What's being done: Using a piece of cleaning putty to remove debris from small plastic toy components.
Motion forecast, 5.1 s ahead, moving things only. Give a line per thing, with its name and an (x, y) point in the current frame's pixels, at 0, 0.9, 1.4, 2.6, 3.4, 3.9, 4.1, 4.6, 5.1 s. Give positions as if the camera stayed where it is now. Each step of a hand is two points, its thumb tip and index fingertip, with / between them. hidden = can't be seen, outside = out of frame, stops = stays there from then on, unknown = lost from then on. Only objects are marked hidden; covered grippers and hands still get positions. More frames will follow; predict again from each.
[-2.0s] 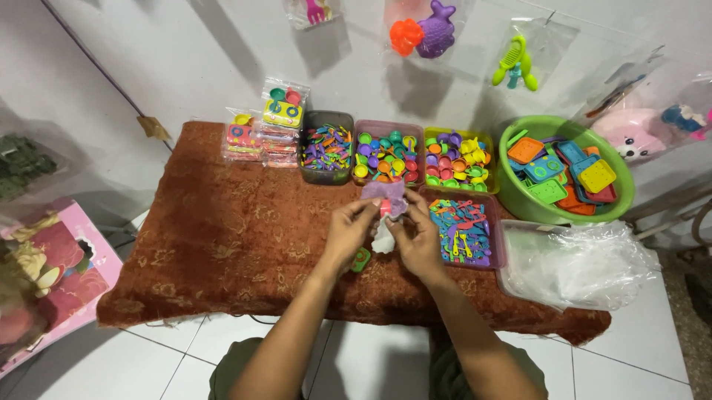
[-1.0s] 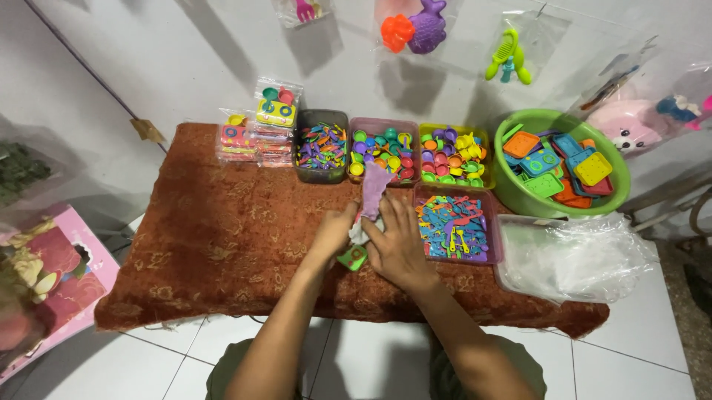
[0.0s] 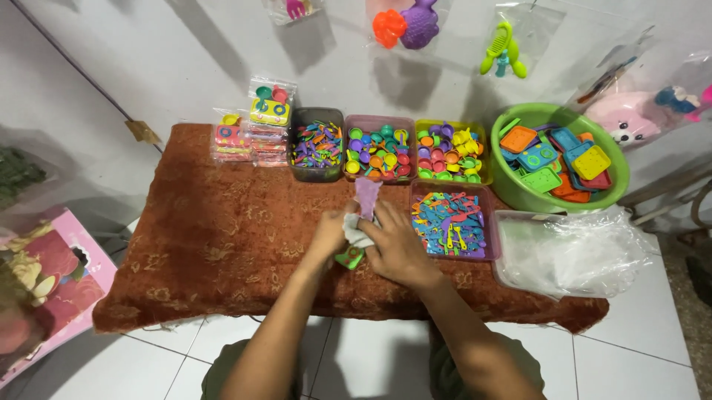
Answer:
purple and white cleaning cloth: (362, 211) (364, 226) (368, 217) (371, 214) (291, 201) (330, 203) (347, 202) (359, 205) (374, 211)
small red toy pan: (365, 214) (358, 209) (356, 204) hidden (360, 242) stops
small yellow toy pan: (400, 134) (400, 134) (400, 134) (400, 134) (400, 134) (340, 192) (347, 196) (348, 206) (376, 205)
left hand: (357, 204)/(361, 227) (352, 193)/(363, 215) (358, 203)/(356, 202) (350, 199)/(360, 197) (277, 182)/(291, 186) (336, 183)/(336, 182) (351, 201)/(343, 191) (351, 209)/(349, 195) (338, 191)/(362, 186)
right hand: (373, 244)/(357, 224) (359, 222)/(367, 222) (374, 216)/(367, 211) (420, 177)/(416, 165) (389, 166)/(389, 166) (352, 193)/(338, 187) (385, 188)/(385, 166) (371, 198)/(377, 205) (390, 199)/(397, 188)

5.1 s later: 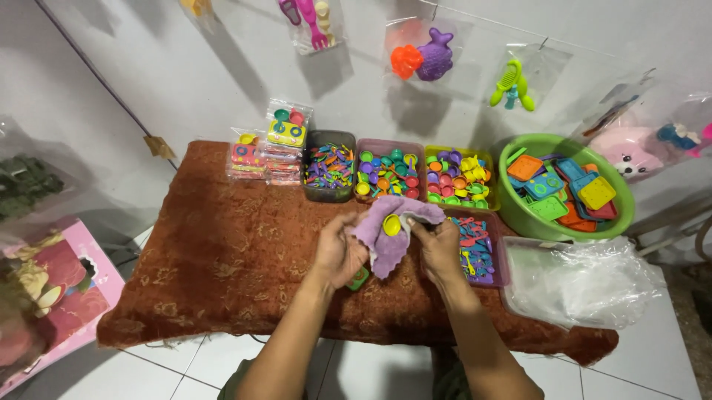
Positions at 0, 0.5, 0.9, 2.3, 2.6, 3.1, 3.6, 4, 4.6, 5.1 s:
purple and white cleaning cloth: (389, 231) (390, 230) (390, 229) (393, 223) (391, 224) (391, 226) (389, 226) (394, 224) (387, 226) (375, 225)
small yellow toy pan: (392, 226) hidden hidden hidden hidden hidden hidden hidden hidden (370, 211)
left hand: (354, 211)/(378, 206) (382, 233)/(378, 217) (380, 234)/(384, 218) (380, 229)/(387, 219) (380, 235)/(384, 216) (382, 231)/(385, 215) (376, 227)/(384, 216) (377, 231)/(383, 220) (382, 224)/(384, 218) (373, 221)/(371, 214)
right hand: (405, 219)/(412, 209) (395, 228)/(401, 223) (390, 227)/(396, 226) (393, 222)/(396, 232) (388, 234)/(394, 234) (394, 228)/(396, 234) (394, 223)/(395, 234) (391, 223)/(399, 225) (397, 222)/(400, 225) (416, 217)/(417, 208)

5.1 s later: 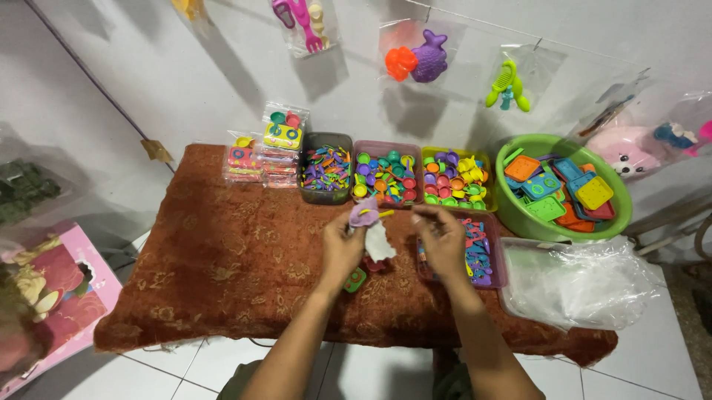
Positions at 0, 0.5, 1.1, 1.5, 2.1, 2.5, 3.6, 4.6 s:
purple and white cleaning cloth: (370, 227) (383, 245) (384, 234) (383, 236) (381, 256) (377, 227) (378, 225) (263, 213)
small yellow toy pan: (365, 212) (372, 218) (382, 226) (389, 232) (385, 242) (386, 234) (384, 232) (347, 248)
left hand: (368, 222)/(367, 215) (379, 244)/(389, 236) (378, 246)/(386, 230) (373, 241)/(384, 225) (369, 253)/(382, 241) (371, 226)/(374, 217) (369, 236)/(381, 216) (194, 215)/(239, 189)
right hand: (411, 217)/(412, 209) (394, 242)/(388, 240) (389, 236)/(384, 233) (393, 235)/(389, 231) (394, 238)/(389, 238) (392, 237)/(391, 233) (394, 238)/(392, 234) (330, 183)/(329, 181)

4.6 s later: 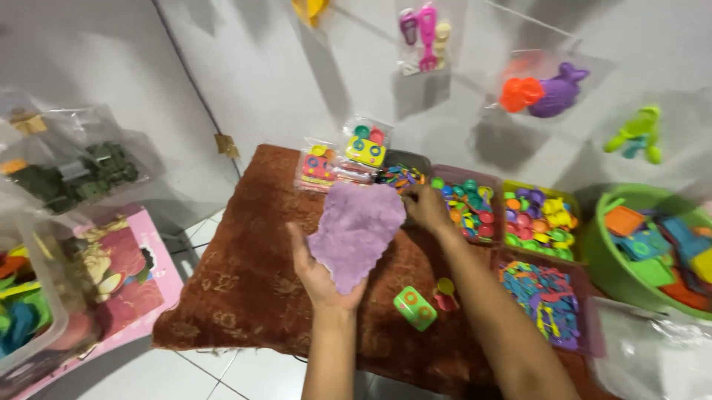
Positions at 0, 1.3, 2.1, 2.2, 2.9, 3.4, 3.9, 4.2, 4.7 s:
purple and white cleaning cloth: (356, 231) (371, 240) (452, 282) (452, 281) (450, 278) (452, 280) (452, 278) (452, 276) (470, 273)
pair of small purple toy utensils: hidden (425, 182) hidden hidden hidden hidden hidden hidden (463, 271)
left hand: (290, 225)/(333, 202) (354, 228)/(362, 219) (444, 255)/(459, 255) (445, 256)/(460, 256) (439, 259)/(452, 259) (441, 258)/(452, 257) (441, 258)/(455, 259) (441, 259)/(454, 261) (447, 250)/(461, 257)
right hand: (404, 200)/(403, 198) (430, 189)/(427, 176) (482, 278)/(475, 276) (477, 284)/(468, 283) (475, 285)/(466, 286) (487, 278)/(477, 278) (468, 289)/(457, 289) (469, 287)/(457, 286) (509, 258)/(515, 254)

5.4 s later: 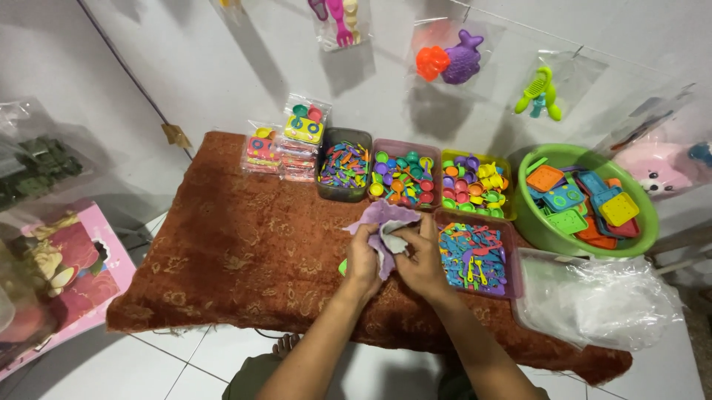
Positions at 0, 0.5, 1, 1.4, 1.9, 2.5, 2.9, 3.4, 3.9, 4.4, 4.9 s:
left hand: (371, 222)/(382, 226) (367, 222)/(386, 221) (367, 221)/(386, 218) (373, 220)/(386, 214) (367, 218)/(386, 215) (371, 222)/(388, 217) (366, 221)/(387, 217) (366, 220)/(385, 216) (368, 217)/(387, 212) (363, 216)/(386, 214) (367, 215)/(392, 216)
right hand: (389, 245)/(385, 237) (398, 246)/(387, 237) (395, 239)/(395, 235) (391, 246)/(382, 239) (391, 245)/(385, 242) (399, 238)/(394, 234) (393, 244)/(385, 240) (393, 244)/(383, 240) (393, 246)/(385, 240) (427, 218)/(431, 207) (394, 244)/(384, 239)

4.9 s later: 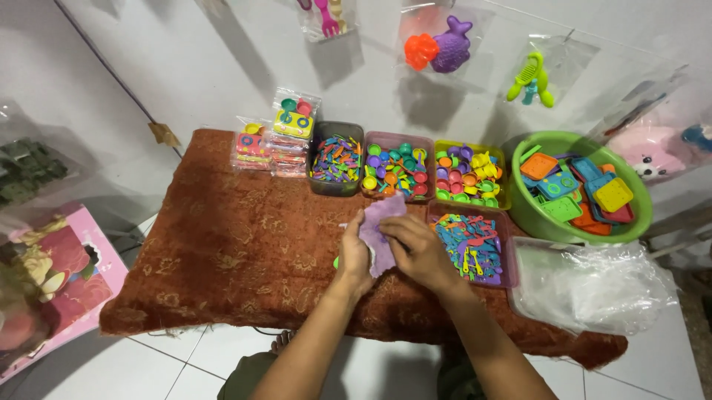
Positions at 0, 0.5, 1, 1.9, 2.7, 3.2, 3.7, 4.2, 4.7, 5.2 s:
purple and white cleaning cloth: (380, 231) (379, 235) (381, 237) (383, 238) (379, 237) (364, 224) (321, 211) (305, 213) (331, 213) (365, 228)
pair of small purple toy utensils: (382, 233) hidden hidden (386, 230) (396, 227) (401, 225) (381, 248) (381, 248) (381, 248) hidden
small green toy utensil: hidden hidden hidden hidden hidden hidden hidden hidden (344, 188) (363, 227)
left hand: (360, 207)/(386, 208) (363, 212)/(384, 211) (364, 213)/(382, 214) (369, 211)/(385, 214) (369, 209)/(379, 211) (342, 201)/(354, 204) (289, 192)/(303, 186) (275, 196)/(288, 190) (305, 193)/(322, 190) (352, 198)/(372, 201)
right hand: (388, 236)/(378, 232) (391, 233)/(380, 233) (399, 230)/(390, 232) (402, 231)/(391, 231) (392, 229)/(387, 231) (406, 234)/(403, 227) (375, 207)/(376, 199) (342, 169)/(338, 168) (352, 180)/(347, 170) (368, 227)/(358, 225)

